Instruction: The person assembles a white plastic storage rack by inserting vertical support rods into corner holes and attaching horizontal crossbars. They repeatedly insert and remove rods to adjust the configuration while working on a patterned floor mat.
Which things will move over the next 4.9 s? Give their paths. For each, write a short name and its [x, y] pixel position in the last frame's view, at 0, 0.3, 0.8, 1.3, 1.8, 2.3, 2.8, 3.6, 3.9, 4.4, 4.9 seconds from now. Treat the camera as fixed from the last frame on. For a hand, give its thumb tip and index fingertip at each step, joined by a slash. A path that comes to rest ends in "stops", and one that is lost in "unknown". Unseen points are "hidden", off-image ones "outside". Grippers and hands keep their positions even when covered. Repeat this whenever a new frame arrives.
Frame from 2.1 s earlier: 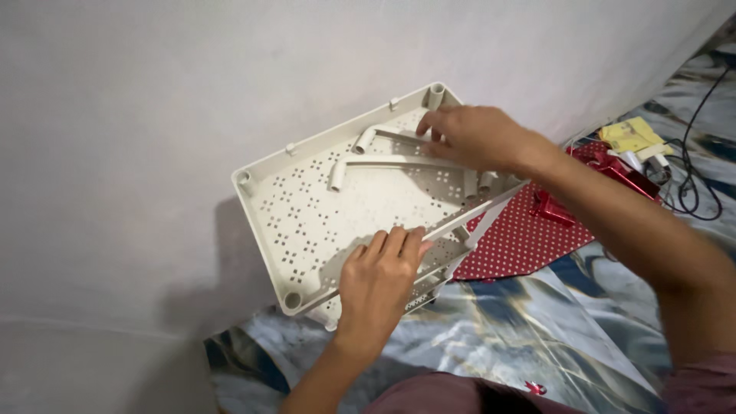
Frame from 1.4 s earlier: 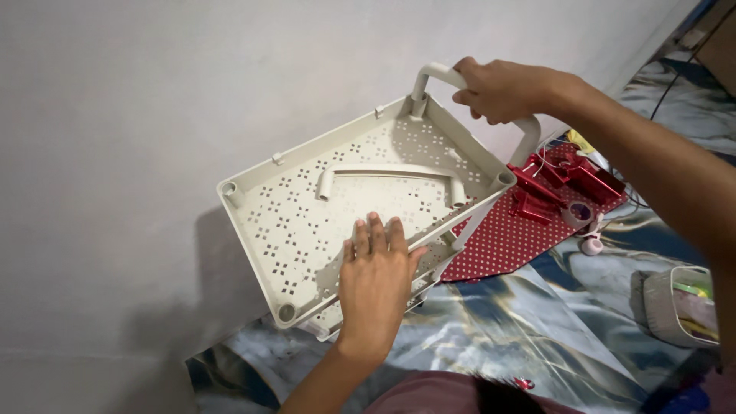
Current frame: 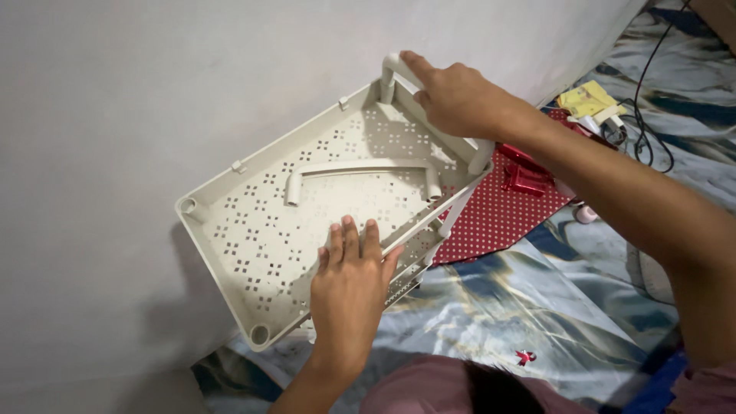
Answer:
cream U-shaped plastic handle: [443, 98] [446, 95] [434, 106] [376, 122] stops
cream U-shaped plastic handle: [362, 164] [362, 164] [362, 164] [362, 164] [251, 175] [150, 211] [154, 291] [144, 305] [130, 312] [142, 282] [142, 282]
cream perforated plastic tray: [333, 207] [333, 207] [333, 207] [333, 207] [333, 207] [333, 207] [333, 207] [333, 207] [333, 207] [281, 213] [295, 175]
tiered white plastic storage rack: [412, 259] [412, 259] [412, 259] [412, 259] [412, 259] [412, 259] [412, 259] [412, 259] [412, 259] [344, 287] [333, 268]
left hand: [399, 250]/[366, 224] [399, 251]/[367, 225] [395, 252]/[363, 226] [388, 257]/[352, 230] [244, 347]/[156, 324] [208, 360]/[127, 325] [228, 362]/[198, 341] [245, 362]/[201, 318] [235, 374]/[230, 334] [267, 345]/[193, 302] [238, 295]/[143, 258]
right hand: [422, 98]/[412, 51] [426, 100]/[408, 50] [431, 111]/[410, 57] [337, 168]/[336, 124] [226, 175]/[242, 141] [110, 205]/[140, 184] [109, 249]/[122, 214] [127, 270]/[113, 211] [124, 262]/[104, 203] [329, 168]/[325, 124] [436, 166]/[413, 169]

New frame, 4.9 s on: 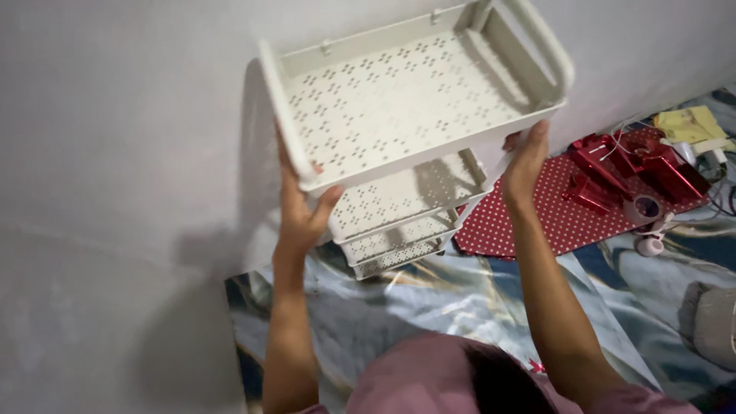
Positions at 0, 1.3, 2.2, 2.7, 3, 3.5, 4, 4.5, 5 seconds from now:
cream U-shaped plastic handle: [541, 37] [567, 48] [566, 47] [530, 61] [523, 133] outside [421, 90] [347, 126] [347, 126]
cream U-shaped plastic handle: [284, 113] [284, 113] [284, 113] [284, 113] [284, 113] [284, 113] [284, 113] [284, 113] [263, 133]
cream perforated plastic tray: [408, 101] [416, 120] stops
tiered white plastic storage rack: [403, 207] [399, 227] stops
left hand: [343, 184]/[281, 128] [567, 166]/[506, 95] [543, 163]/[495, 109] [536, 168]/[491, 105] [533, 166]/[494, 106] [531, 165]/[489, 102] [518, 166]/[502, 125] [329, 209]/[264, 187] [345, 214]/[288, 150]
right hand: [543, 127]/[514, 129] [507, 19]/outside [516, 18]/[509, 9] [535, 77]/[531, 68] [547, 125]/[528, 117] outside [446, 100]/[425, 77] [371, 91]/[368, 73] [252, 126]/[265, 139]

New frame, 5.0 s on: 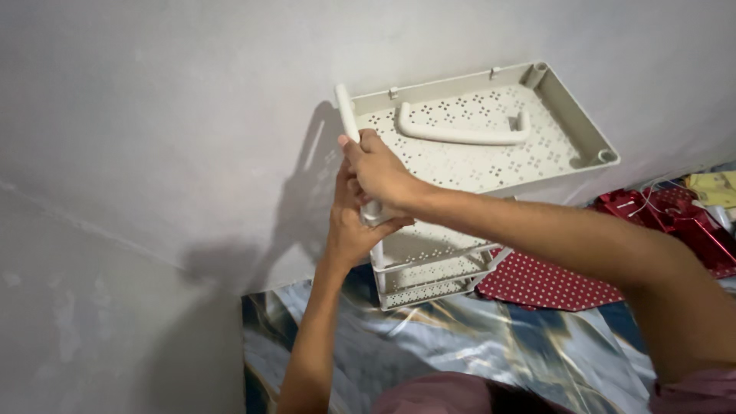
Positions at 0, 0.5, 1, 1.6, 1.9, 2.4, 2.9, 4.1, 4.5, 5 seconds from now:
cream U-shaped plastic handle: [355, 144] [367, 135] [424, 70] [467, 161] [476, 178] stops
cream perforated plastic tray: [471, 140] [471, 140] [471, 140] [471, 140] [471, 140] [483, 157] [477, 163] [467, 180] [478, 216] [441, 228]
tiered white plastic storage rack: [437, 251] [437, 251] [437, 251] [437, 251] [437, 251] [437, 251] [437, 251] [452, 260] [437, 286] [431, 311]
left hand: [411, 222]/[368, 161] [411, 222]/[382, 181] [415, 217]/[378, 206] [417, 221]/[378, 206] [412, 232]/[363, 196] [384, 243]/[391, 234] [374, 247]/[377, 231] [607, 212]/[602, 201] [601, 294]/[594, 294] [464, 310]/[461, 300]
right hand: [344, 138]/[349, 151] [355, 128]/[356, 138] [439, 100]/[433, 94] [486, 169]/[475, 155] [467, 172]/[452, 154] [403, 241]/[421, 227] [436, 231]/[441, 215] [644, 215]/[596, 215] [625, 206]/[604, 201] [585, 268]/[551, 264]

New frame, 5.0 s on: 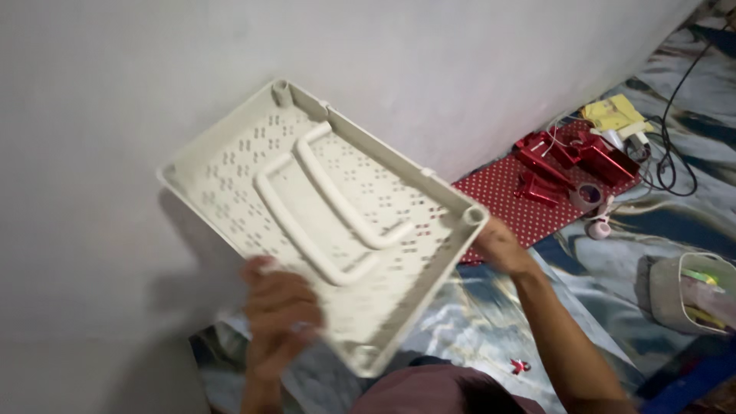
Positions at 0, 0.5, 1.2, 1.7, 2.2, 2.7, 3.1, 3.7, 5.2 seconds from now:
cream perforated plastic tray: [328, 224] [286, 225] [320, 223] [328, 169] [312, 179] [312, 180] [320, 176] [301, 166] [484, 243]
tiered white plastic storage rack: [322, 319] [313, 352] [338, 295] [352, 260] [369, 257] [340, 241] stops
left hand: [321, 328]/[319, 316] [409, 286]/[386, 269] [353, 344]/[343, 346] [224, 245]/[230, 249] [360, 232]/[335, 222] [343, 234]/[341, 231] [349, 234]/[343, 230] [335, 230]/[328, 233] [474, 295]/[487, 275]
right hand: [474, 226]/[448, 228] [427, 258]/[398, 257] [452, 238]/[422, 241] [477, 146]/[450, 135] [461, 161]/[436, 167] [478, 129]/[431, 139] [411, 72]/[393, 94] [423, 71]/[411, 88] [508, 279]/[507, 271]

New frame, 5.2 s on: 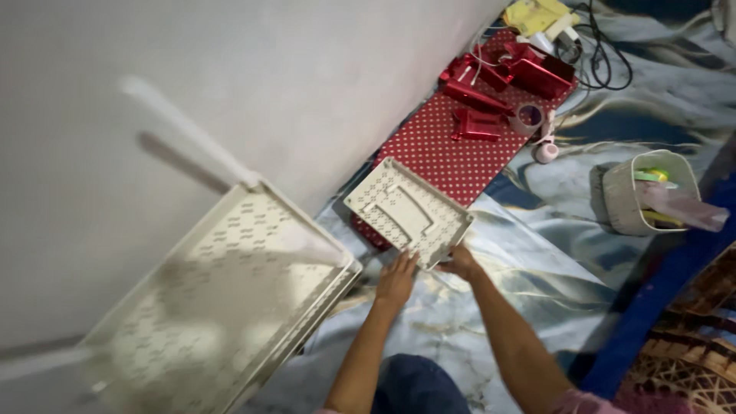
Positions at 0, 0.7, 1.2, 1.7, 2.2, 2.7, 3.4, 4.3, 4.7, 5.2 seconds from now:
cream perforated plastic tray: [408, 213] [397, 210] [391, 209] [369, 249] stops
white plastic support rod: [308, 244] [308, 244] [308, 244] [318, 221] [327, 229] [320, 225] [324, 203] [183, 268] [218, 326] [208, 317]
white plastic support rod: [190, 130] [190, 130] [190, 130] [190, 130] [190, 130] [190, 130] [190, 130] [190, 130] [190, 130] [202, 142]
left hand: [410, 273]/[417, 248] [409, 284]/[415, 263] [417, 286]/[416, 271] [320, 279]/[270, 251] [316, 285]/[272, 252] [291, 280]/[271, 248] [290, 282]/[277, 247] [282, 301]/[257, 280] [210, 301]/[197, 286] [278, 277]/[234, 241]
right hand: [441, 244]/[440, 234] [429, 240]/[432, 236] [417, 226]/[416, 211] [303, 239]/[309, 217] [306, 221]/[319, 245] [308, 236]/[310, 234] [323, 239]/[345, 232] [220, 263]/[212, 254] [246, 300]/[240, 284] [212, 159]/[226, 136]

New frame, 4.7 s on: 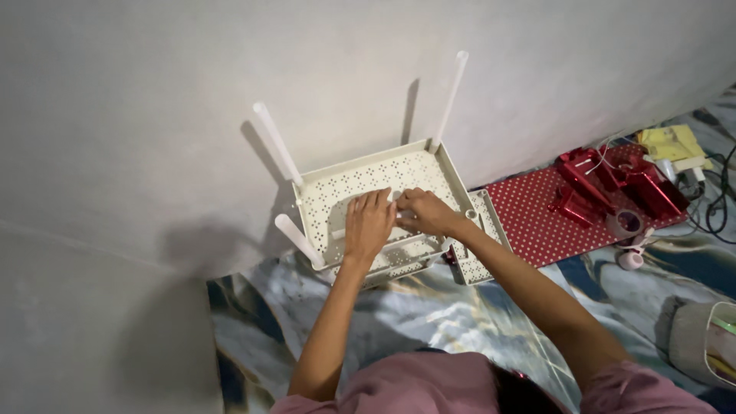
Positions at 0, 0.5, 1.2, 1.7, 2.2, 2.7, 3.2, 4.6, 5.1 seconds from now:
white plastic support rod: [450, 100] [452, 105] [452, 107] [452, 107] [455, 101] [459, 102] [458, 107] [360, 187] [357, 206]
left hand: [394, 204]/[389, 191] [425, 220]/[408, 182] [427, 236]/[405, 187] [426, 236]/[402, 185] [425, 234]/[404, 185] [426, 234]/[405, 183] [425, 236]/[403, 186] [379, 252]/[382, 240] [318, 265]/[306, 247]
right hand: [398, 223]/[398, 211] [437, 120]/[449, 112] [434, 120]/[442, 134] [442, 109]/[438, 119] [436, 128]/[450, 129] [434, 112]/[440, 125] [443, 105]/[436, 124] [371, 174]/[363, 166] [284, 278]/[288, 255]

